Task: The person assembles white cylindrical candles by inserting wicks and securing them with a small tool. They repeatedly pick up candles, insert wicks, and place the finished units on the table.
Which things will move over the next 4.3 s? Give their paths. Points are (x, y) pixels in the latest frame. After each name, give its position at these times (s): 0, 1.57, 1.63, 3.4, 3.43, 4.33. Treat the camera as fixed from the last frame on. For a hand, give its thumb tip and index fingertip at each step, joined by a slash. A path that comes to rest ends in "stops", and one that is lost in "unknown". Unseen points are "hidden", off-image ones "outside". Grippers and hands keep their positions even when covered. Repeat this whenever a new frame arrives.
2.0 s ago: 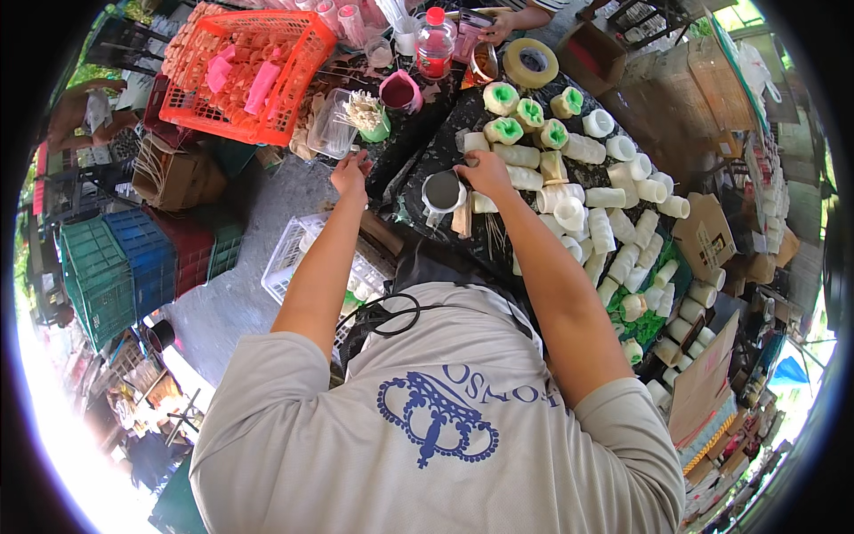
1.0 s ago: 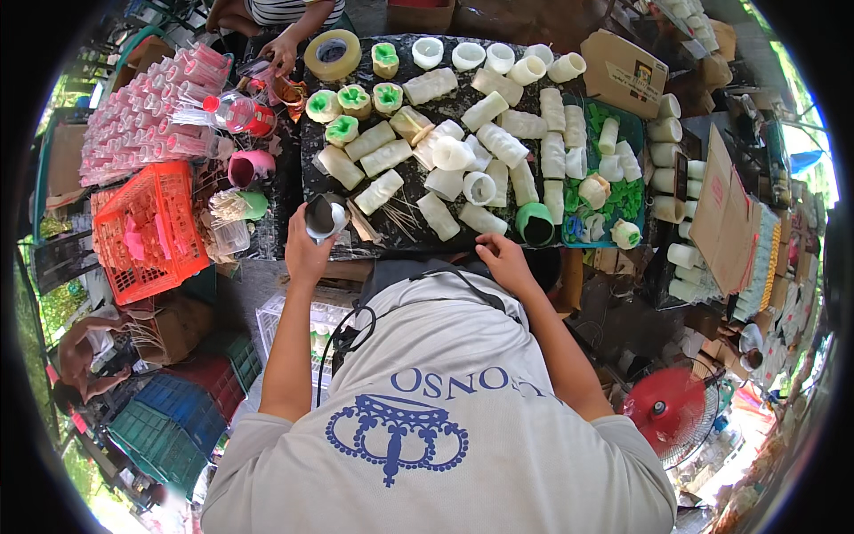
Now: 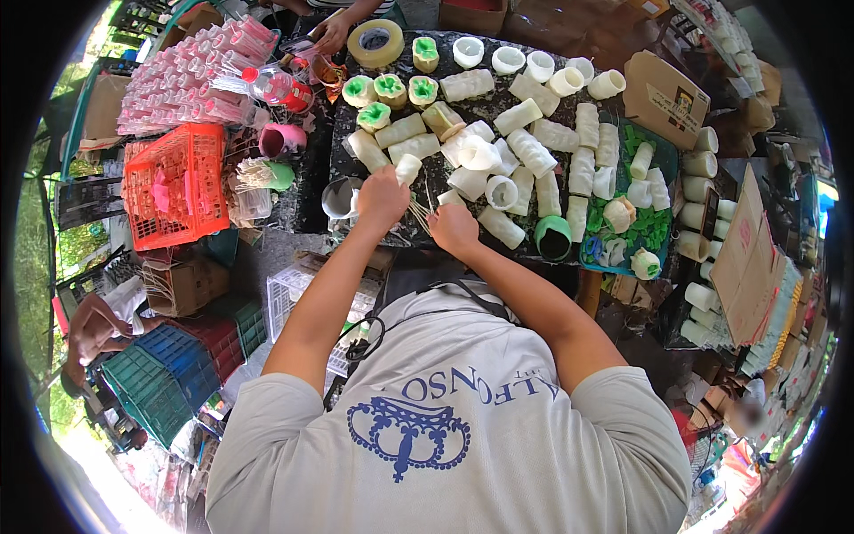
bunch of thin wicks: (420, 216) (464, 210) (468, 211) (257, 153) (258, 151) (258, 165)
white cylindrical candle mold: (406, 171) (404, 198) stops
left hand: (403, 184)/(391, 174) (450, 191)/(453, 186) (466, 188)/(478, 189) (287, 159)/(240, 176) (290, 159)/(240, 173) (263, 161)/(257, 161)
right hand: (428, 219)/(441, 222) (470, 197)/(459, 199) (474, 191)/(465, 197) (265, 145)/(260, 141) (267, 144)/(263, 140) (285, 162)/(283, 162)

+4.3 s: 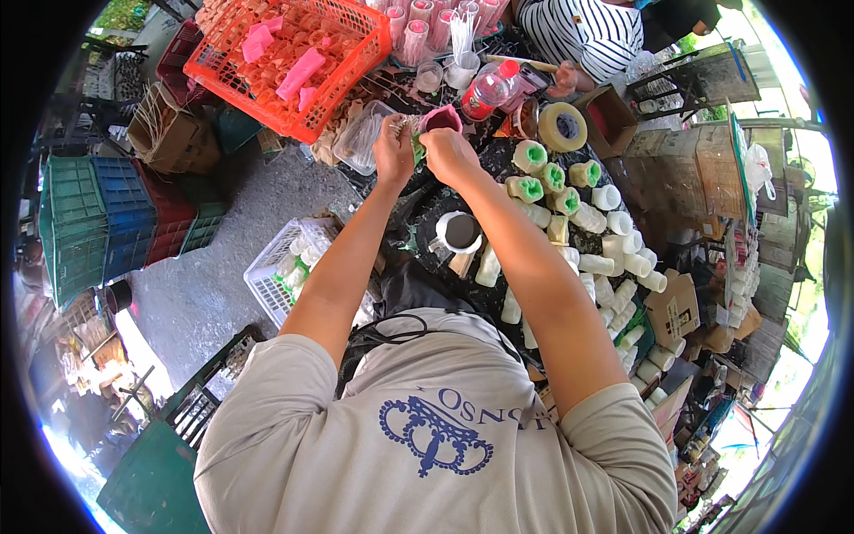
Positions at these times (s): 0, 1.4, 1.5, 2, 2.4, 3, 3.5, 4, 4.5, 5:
white cylindrical candle mold: (575, 350) (575, 350) (575, 350) (575, 350) (575, 350) (575, 350) (575, 350) (575, 350) (575, 345) (612, 371)
thin white wick: hidden (393, 113) (404, 112) (598, 290) (614, 340) (580, 338) (570, 339) (569, 340) (577, 341) (588, 342)
left hand: (408, 125)/(400, 117) (397, 113)/(393, 109) (397, 104)/(393, 98) (587, 267)/(581, 268) (575, 358)/(569, 356) (561, 341)/(555, 334) (553, 334)/(547, 327) (556, 334)/(549, 327) (558, 330)/(551, 323) (576, 342)/(568, 330)
right hand: (430, 149)/(425, 146) (523, 281)/(525, 273) (533, 299)/(536, 292) (614, 310)/(599, 284) (615, 339)/(611, 336) (583, 341)/(578, 335) (570, 341)/(566, 343) (572, 342)/(569, 342) (569, 333)/(570, 341) (603, 362)/(604, 358)

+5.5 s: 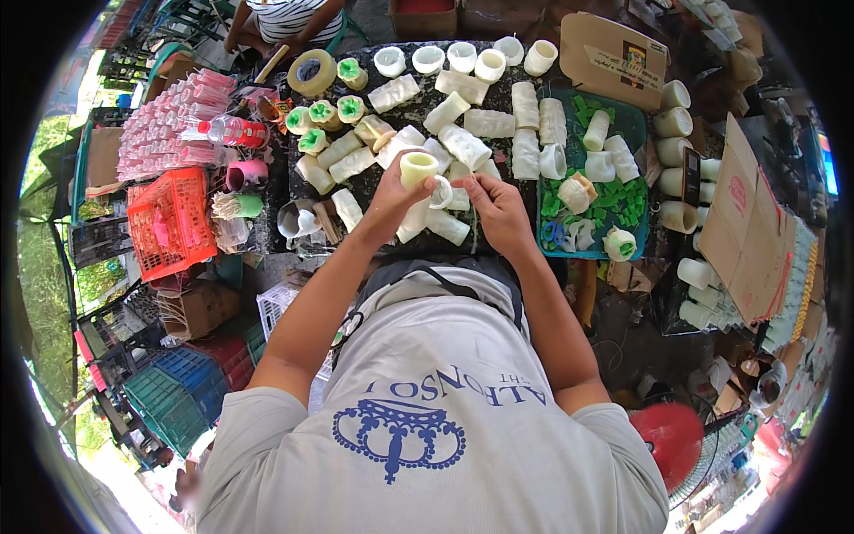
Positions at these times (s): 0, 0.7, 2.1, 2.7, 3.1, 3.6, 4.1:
white cylindrical candle mold: (418, 174) (405, 199) (376, 222) (381, 227) (385, 228) (388, 222) (395, 217)
thin white wick: (474, 180) hidden (422, 225) (419, 240) (412, 221) (414, 221) (417, 213)
left hand: (436, 177)/(431, 163) (383, 176)/(414, 175) (391, 229)/(401, 205) (410, 251)/(411, 203) (413, 246)/(413, 199) (416, 242)/(418, 195) (420, 231)/(409, 183)
right hand: (464, 183)/(455, 188) (405, 223)/(428, 192) (414, 232)/(420, 222) (414, 235)/(418, 229) (413, 230)/(418, 219) (418, 231)/(421, 219) (420, 219)/(424, 195)

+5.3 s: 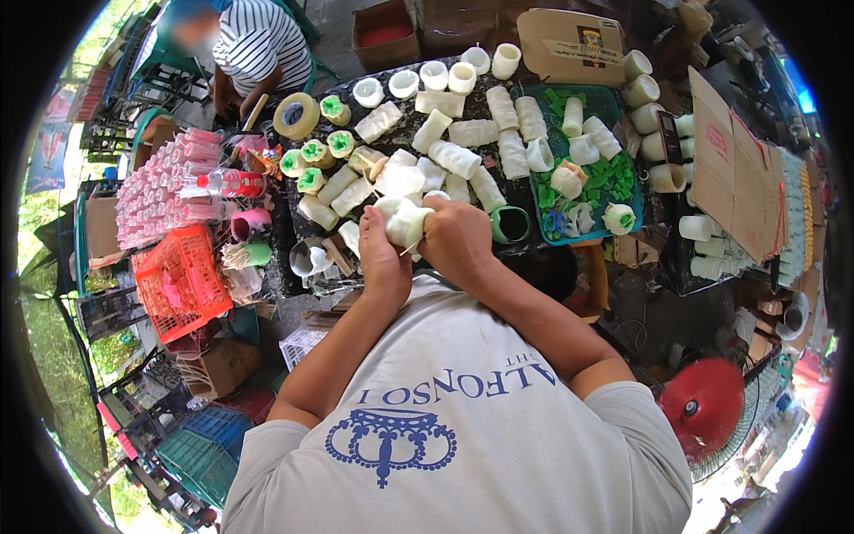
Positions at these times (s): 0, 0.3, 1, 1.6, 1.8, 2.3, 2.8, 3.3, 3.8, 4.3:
white cylindrical candle mold: (403, 222) (401, 220) (407, 223) (408, 208) (396, 197) (372, 183) (365, 185) (399, 216) (394, 236) (361, 220)
thin white wick: hidden hidden hidden hidden hidden (440, 210) (428, 218) (416, 225) (400, 245) hidden
left hand: (364, 207)/(386, 200) (363, 208)/(391, 202) (368, 206)/(399, 198) (371, 194)/(389, 187) (363, 185)/(381, 175) (358, 172)/(340, 158) (336, 175)/(344, 166) (378, 196)/(396, 195) (390, 229)/(409, 232) (381, 231)/(352, 241)
right hand: (418, 234)/(426, 234) (419, 232)/(426, 229) (410, 227)/(419, 219) (416, 223)/(418, 211) (414, 221)/(416, 210) (425, 204)/(429, 197) (418, 222)/(416, 219) (412, 224)/(416, 222) (397, 249)/(394, 223) (367, 227)/(376, 208)

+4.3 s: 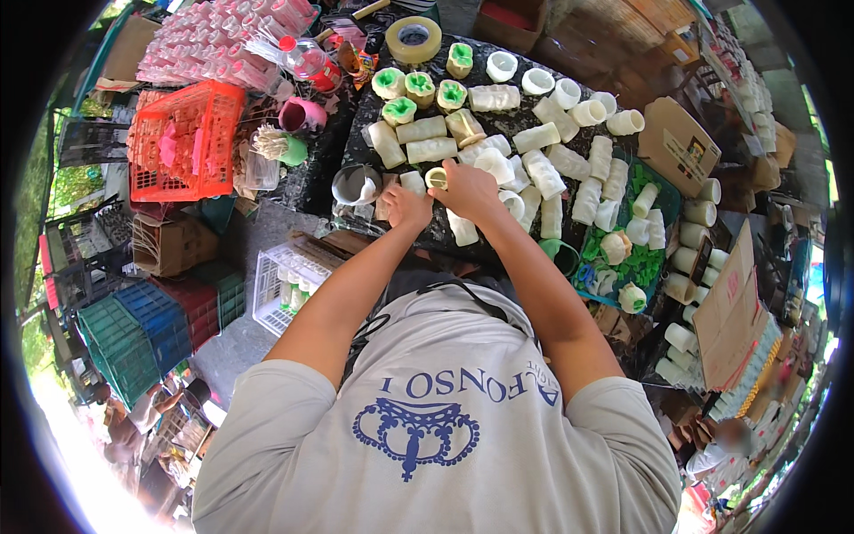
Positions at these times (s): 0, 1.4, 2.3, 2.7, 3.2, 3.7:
white cylindrical candle mold: (412, 186) (564, 242) (556, 252) (557, 247) (562, 250) (574, 258)
thin white wick: hidden (627, 269) (612, 250) hidden hidden hidden
left hand: (429, 194)/(393, 189) (490, 229)/(529, 216) (513, 266)/(538, 223) (524, 263)/(539, 223) (528, 264)/(537, 225) (537, 267)/(547, 230)
right hand: (434, 189)/(450, 175) (557, 250)/(562, 244) (536, 259)/(543, 254) (554, 255)/(560, 250) (555, 255)/(559, 246) (559, 260)/(563, 253)

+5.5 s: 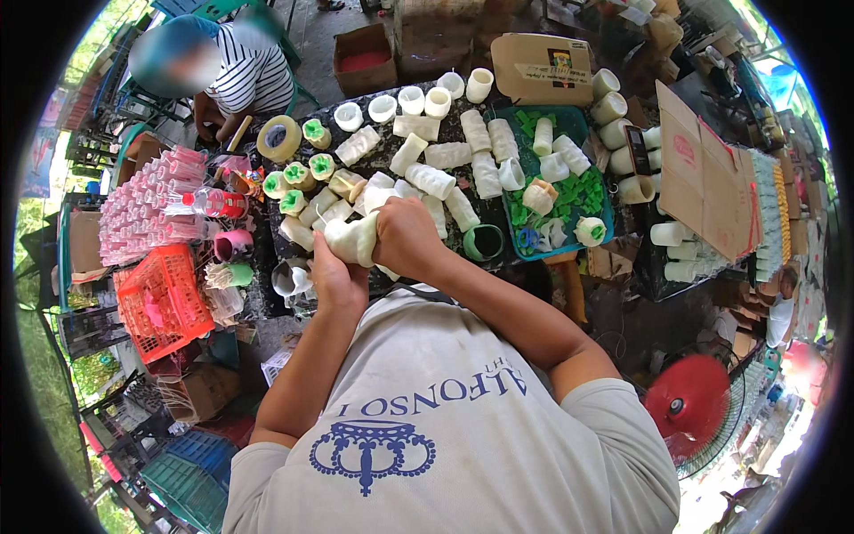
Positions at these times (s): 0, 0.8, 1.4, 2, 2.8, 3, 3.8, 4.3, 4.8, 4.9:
white cylindrical candle mold: (351, 239) (322, 216) (312, 228) (330, 284) (340, 256) stops
white cylindrical candle mold: (407, 154) (407, 154) (407, 154) (407, 154) (407, 154) (404, 157) (391, 251) (386, 255) (378, 260) (378, 259)
left hand: (312, 232)/(338, 217) (295, 205)/(282, 196) (275, 218)/(295, 204) (313, 260)/(328, 262) (337, 269)/(320, 254) (324, 257)/(314, 248) (374, 217)/(395, 227) (370, 225)/(389, 233) (362, 230)/(383, 239) (361, 230)/(383, 239)
right hand: (370, 249)/(375, 242) (364, 248)/(368, 239) (357, 253)/(361, 247) (431, 224)/(431, 219) (429, 176)/(436, 163) (408, 154)/(422, 142) (479, 229)/(478, 226) (458, 188)/(432, 156) (449, 169)/(432, 131) (450, 171)/(434, 131)

